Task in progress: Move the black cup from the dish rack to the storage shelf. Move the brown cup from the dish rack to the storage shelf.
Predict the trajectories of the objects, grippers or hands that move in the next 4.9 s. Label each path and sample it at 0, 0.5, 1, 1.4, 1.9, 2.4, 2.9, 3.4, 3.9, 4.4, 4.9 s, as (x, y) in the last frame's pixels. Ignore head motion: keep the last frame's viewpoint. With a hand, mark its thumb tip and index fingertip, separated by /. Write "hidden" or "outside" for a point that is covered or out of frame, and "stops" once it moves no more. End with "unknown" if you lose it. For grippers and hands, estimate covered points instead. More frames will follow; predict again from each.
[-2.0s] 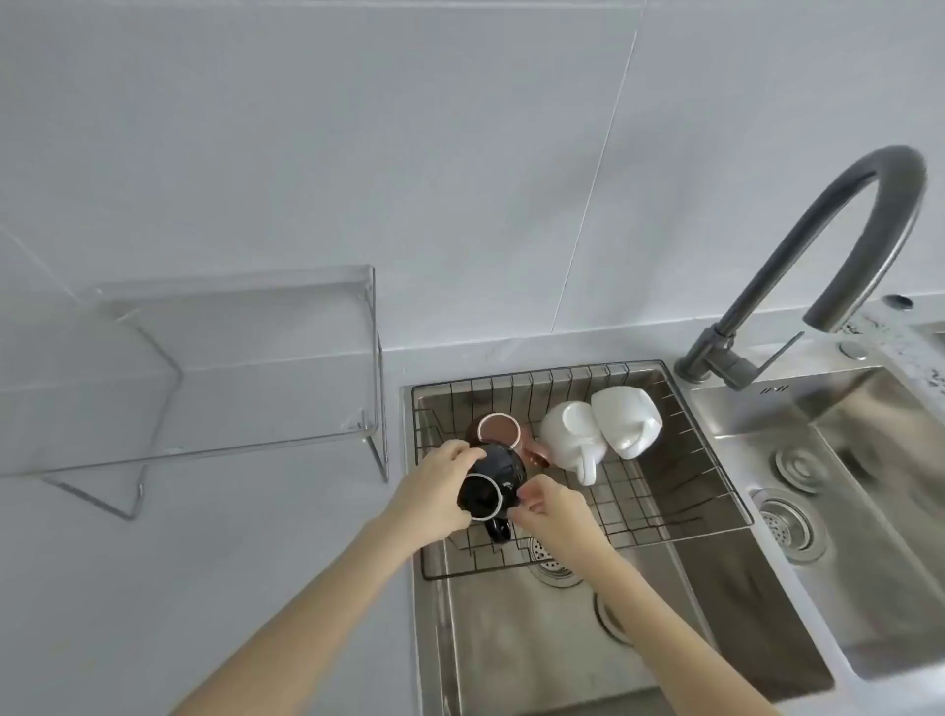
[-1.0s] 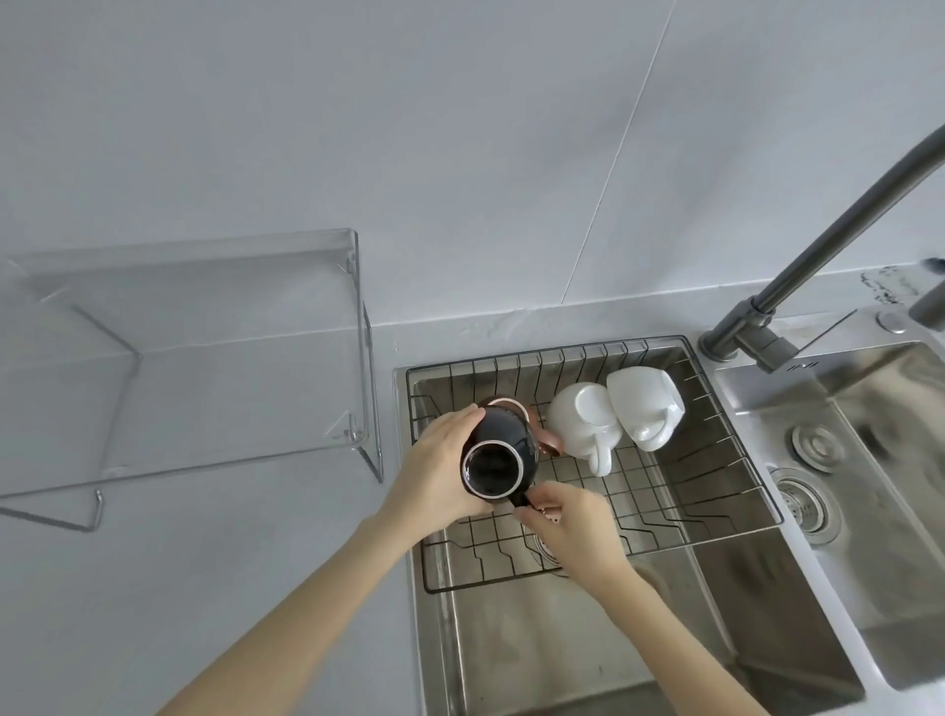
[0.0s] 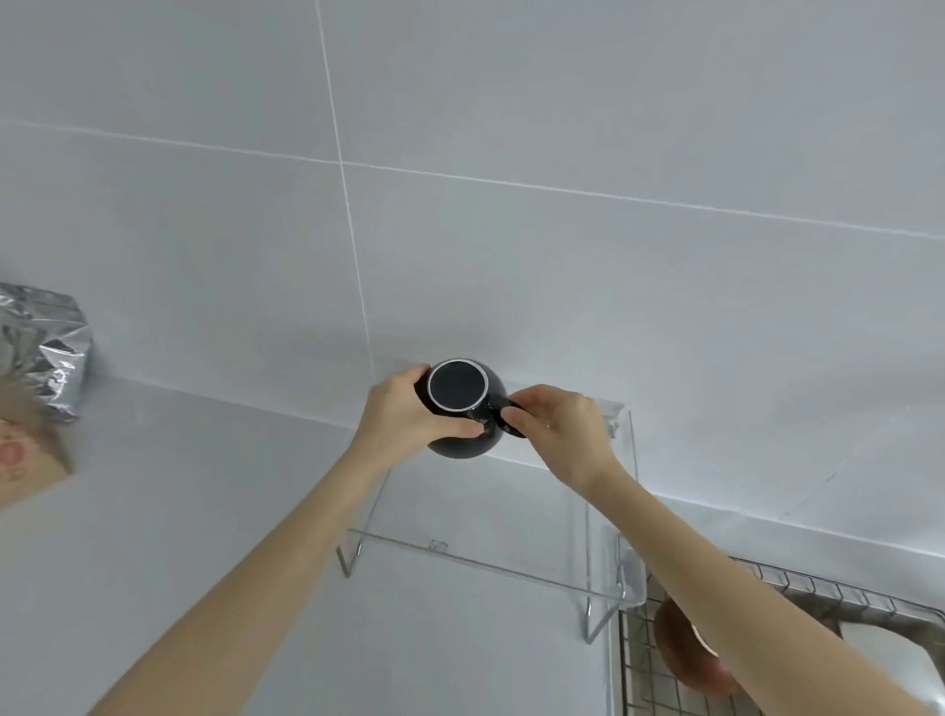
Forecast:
black cup: (462, 407) (415, 393) stops
brown cup: (690, 647) (690, 647) (690, 647) (690, 647) (690, 647) (707, 639) (726, 636) (655, 460) (418, 469) (394, 472) (382, 476)
left hand: (482, 430)/(461, 382) (420, 413)/(420, 368) (425, 416)/(429, 371) (469, 416)/(456, 344) (782, 663)/(761, 570) (739, 691)/(691, 596) (747, 672)/(731, 598) (710, 544)/(650, 434) (435, 524)/(416, 432) (400, 522)/(381, 431) (537, 525)/(500, 409)
right hand: (508, 411)/(503, 416) (447, 398)/(445, 403) (450, 401)/(448, 405) (511, 403)/(507, 378) (811, 628)/(796, 608) (758, 674)/(749, 646) (777, 669)/(776, 656) (715, 520)/(713, 503) (449, 498)/(451, 503) (417, 493)/(424, 502) (533, 511)/(542, 470)

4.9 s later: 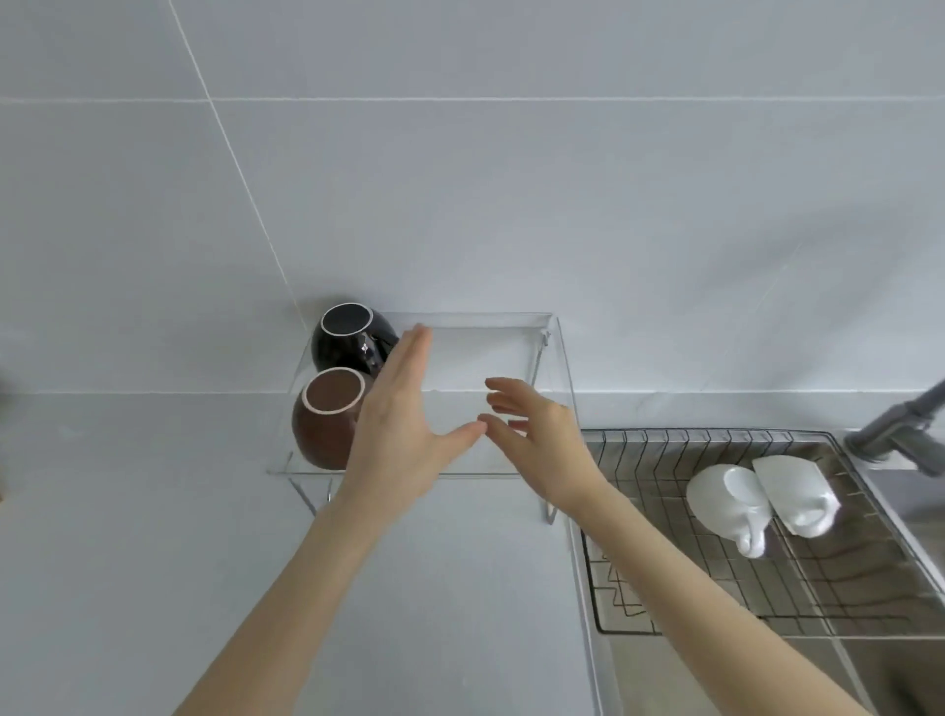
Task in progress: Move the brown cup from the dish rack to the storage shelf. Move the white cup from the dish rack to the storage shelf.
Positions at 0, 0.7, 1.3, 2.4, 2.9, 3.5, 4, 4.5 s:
white cup: (797, 493) (797, 493) (807, 494) (511, 334) (494, 338) (486, 344) stops
left hand: (483, 424)/(431, 327) (759, 522)/(726, 470) (808, 507)/(785, 450) (525, 364)/(484, 352) (511, 365)/(475, 342) (573, 345)/(554, 294) (727, 514)/(709, 464) (755, 516)/(715, 453)
right hand: (480, 416)/(483, 380) (824, 515)/(825, 522) (823, 516)/(829, 519) (537, 364)/(539, 355) (514, 362)/(518, 356) (646, 382)/(646, 355) (748, 525)/(765, 531) (752, 520)/(757, 520)

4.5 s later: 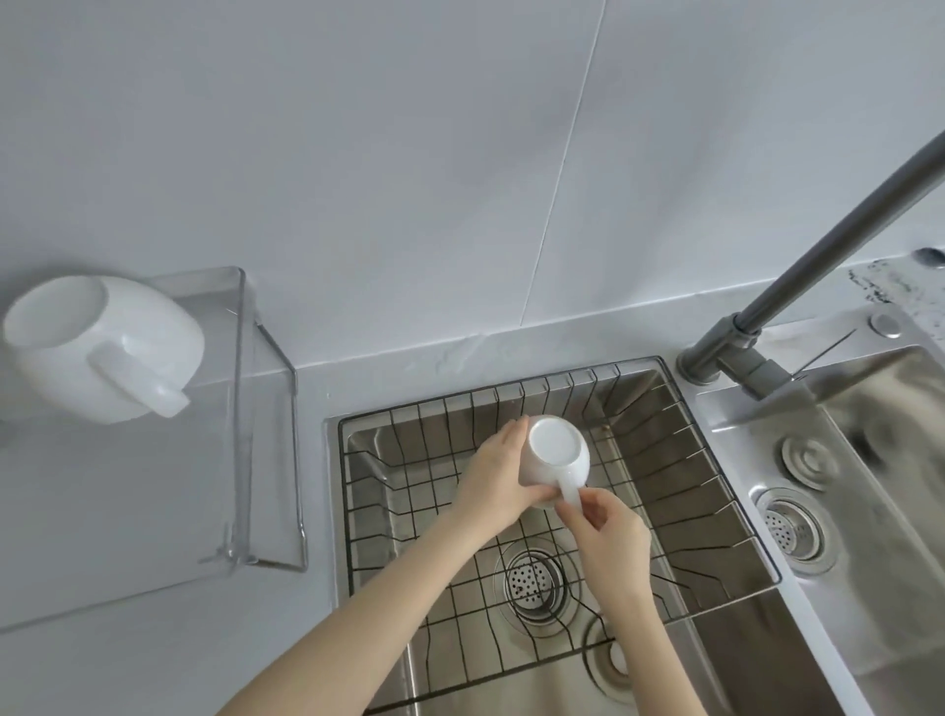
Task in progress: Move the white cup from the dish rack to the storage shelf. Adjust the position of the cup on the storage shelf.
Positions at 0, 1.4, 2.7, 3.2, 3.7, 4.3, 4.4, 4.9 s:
white cup: (103, 347) (103, 347) (100, 344) (103, 345) (86, 345) (53, 354) stops
white cup: (554, 459) (20, 510) outside stops
left hand: (565, 489)/(527, 411) (53, 557)/outside (60, 380)/(81, 258) (73, 375)/(43, 306) (72, 376)/(37, 328) outside outside outside
right hand: (559, 497)/(560, 502) (91, 541)/(69, 540) (125, 385)/(145, 354) (182, 343)/(152, 324) (180, 344)/(137, 324) outside outside outside

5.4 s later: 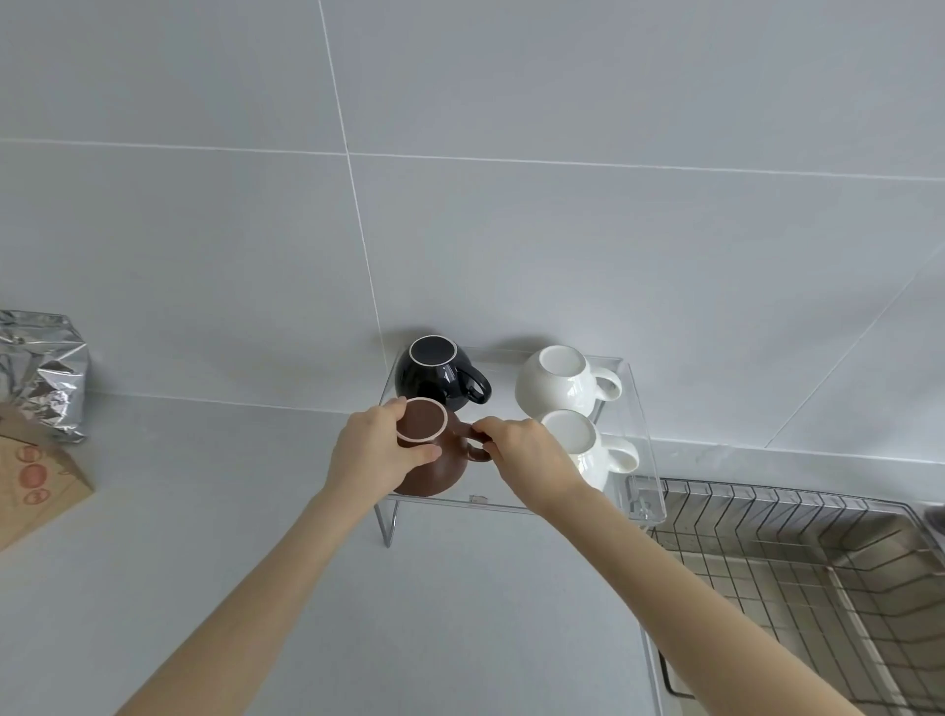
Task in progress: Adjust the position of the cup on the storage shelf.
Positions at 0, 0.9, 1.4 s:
left hand: (441, 446)/(420, 412) (438, 394)/(428, 343) (445, 390)/(430, 347)
right hand: (502, 441)/(482, 431) (492, 372)/(484, 374) (489, 368)/(479, 365)

